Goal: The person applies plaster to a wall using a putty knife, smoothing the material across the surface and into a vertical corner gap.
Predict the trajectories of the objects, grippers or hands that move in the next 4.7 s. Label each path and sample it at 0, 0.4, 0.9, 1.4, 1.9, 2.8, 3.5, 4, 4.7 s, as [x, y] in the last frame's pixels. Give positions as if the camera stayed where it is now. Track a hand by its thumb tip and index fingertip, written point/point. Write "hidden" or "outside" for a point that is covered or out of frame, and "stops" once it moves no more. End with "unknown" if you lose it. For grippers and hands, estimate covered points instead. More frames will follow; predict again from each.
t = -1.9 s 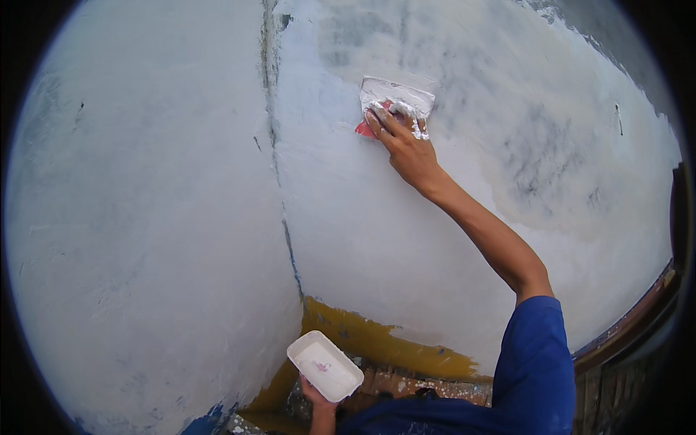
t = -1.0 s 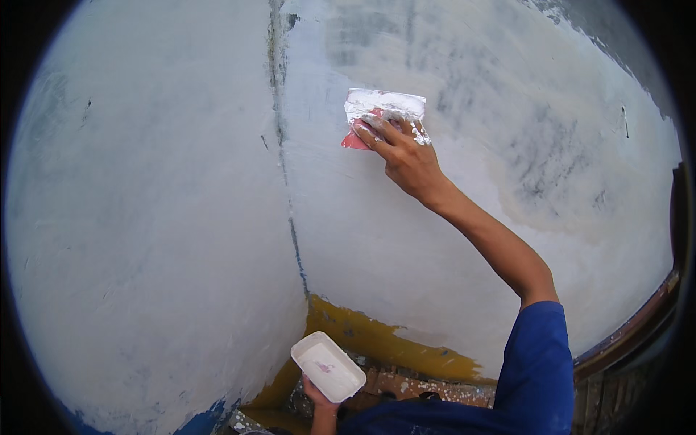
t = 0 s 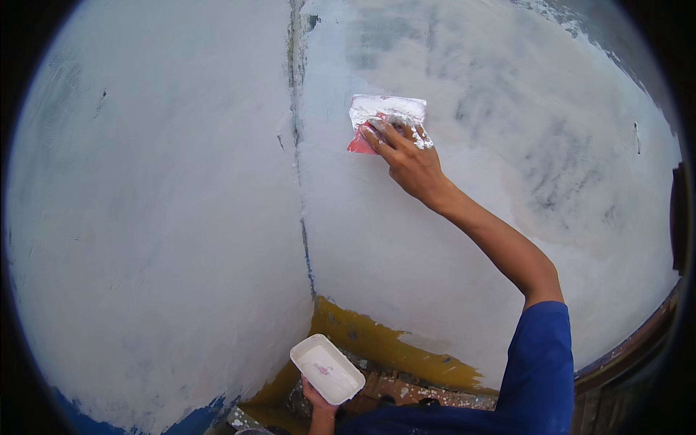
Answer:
red putty knife coated in plaster: [387, 123] [378, 140] [388, 175] [395, 135] [424, 26] [397, 213] [334, 354] [345, 351] [375, 332]
white and pink rectangular plaster tray: [327, 370] [327, 370] [327, 370] [327, 370] [327, 371] [340, 363] [329, 357] [340, 354] [346, 363]
right hand: [397, 156]/[370, 135] [393, 163]/[370, 141] [402, 195]/[376, 172] [415, 154]/[391, 135] [440, 50]/[412, 33] [410, 226]/[390, 212] [347, 363]/[343, 348] [352, 357]/[346, 349] [388, 326]/[373, 319]

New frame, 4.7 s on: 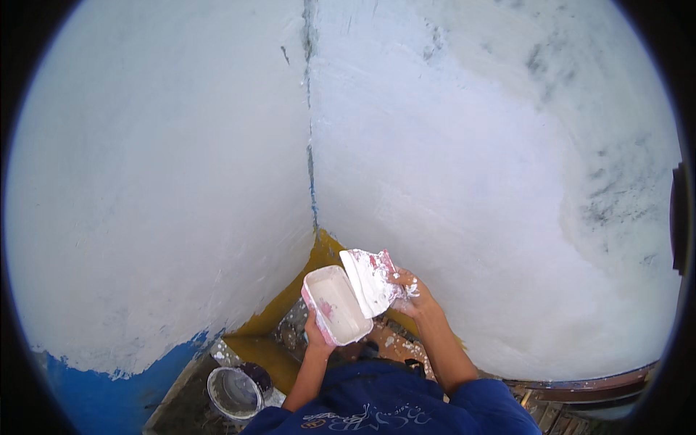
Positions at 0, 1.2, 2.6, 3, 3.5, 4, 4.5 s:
red putty knife coated in plaster: [373, 281] outside outside outside hidden outside outside
white and pink rectangular plaster tray: [337, 306] [305, 305] [295, 319] [298, 319] [294, 322] [292, 323] [296, 317]
left hand: [311, 304]/[327, 290] [281, 308]/[301, 294] [269, 326]/[285, 307] stops
right hand: [388, 277]/[374, 266] outside outside outside outside outside outside

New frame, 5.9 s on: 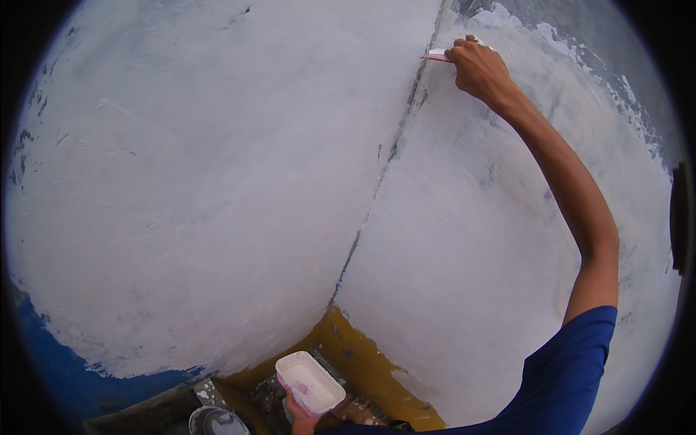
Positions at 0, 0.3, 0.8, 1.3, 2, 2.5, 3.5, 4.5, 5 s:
red putty knife coated in plaster: [451, 54] [447, 88] [443, 57] [426, 107] [435, 72] [460, 24] [453, 32] [414, 112] [419, 137]
right hand: [461, 63]/[459, 62] [447, 96]/[447, 92] [448, 67]/[448, 66] [438, 104]/[434, 101] [438, 85]/[437, 81] [475, 37]/[464, 28] [466, 46]/[454, 33] [413, 128]/[415, 125] [416, 150]/[417, 148]

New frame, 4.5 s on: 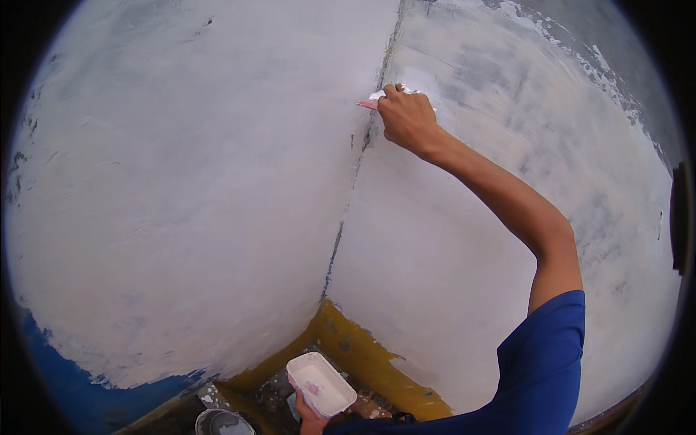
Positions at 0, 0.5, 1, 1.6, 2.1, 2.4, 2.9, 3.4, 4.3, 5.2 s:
red putty knife coated in plaster: [389, 101] [396, 125] [409, 132] [431, 120] [416, 94] [406, 71] [401, 72] [392, 142] [411, 110] [410, 109]
right hand: [389, 116]/[391, 114] [394, 137]/[395, 136] [405, 149]/[399, 133] [425, 134]/[428, 132] [409, 110]/[411, 108] [412, 86]/[411, 88] [406, 85]/[403, 83] [392, 150]/[398, 151] [423, 110]/[424, 115] [403, 126]/[404, 123]

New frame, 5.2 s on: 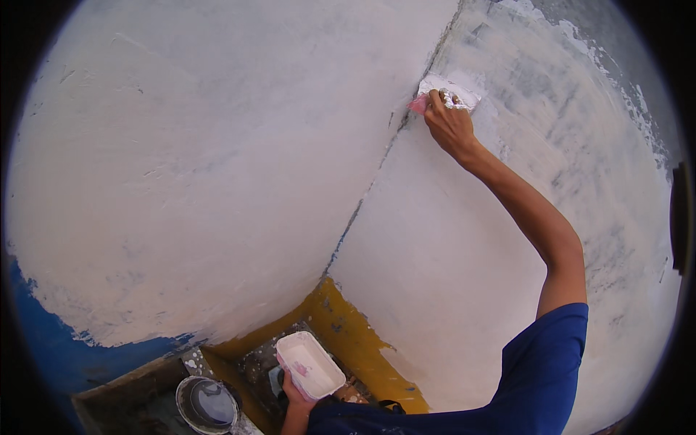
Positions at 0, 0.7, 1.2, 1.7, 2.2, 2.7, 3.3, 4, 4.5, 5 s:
red putty knife coated in plaster: [445, 97] [444, 95] [454, 101] [452, 85] [450, 70] [433, 119] [424, 117] [474, 32] [430, 90] [446, 46]
right hand: [436, 112]/[436, 109] [458, 97]/[457, 105] [470, 103]/[454, 104] [466, 85]/[453, 87] [444, 79]/[446, 80] [432, 129]/[435, 130] [436, 127]/[430, 122] [487, 49]/[478, 45] [445, 86]/[447, 88] [466, 56]/[459, 52]

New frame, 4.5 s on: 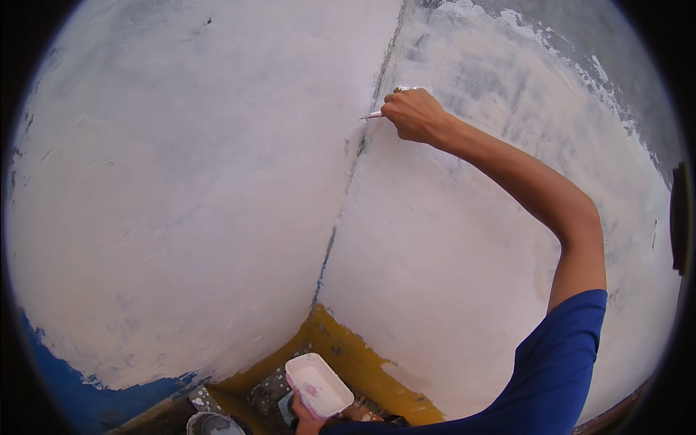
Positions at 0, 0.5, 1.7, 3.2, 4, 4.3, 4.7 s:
red putty knife coated in plaster: [386, 111] [395, 64] [423, 59] [411, 104] [409, 151] [421, 84] [423, 25]
right hand: [399, 104]/[403, 105] [417, 70]/[410, 67] [423, 70]/[423, 70] [412, 125]/[410, 117] [419, 156]/[409, 147] [416, 103]/[412, 94] [430, 42]/[418, 36]

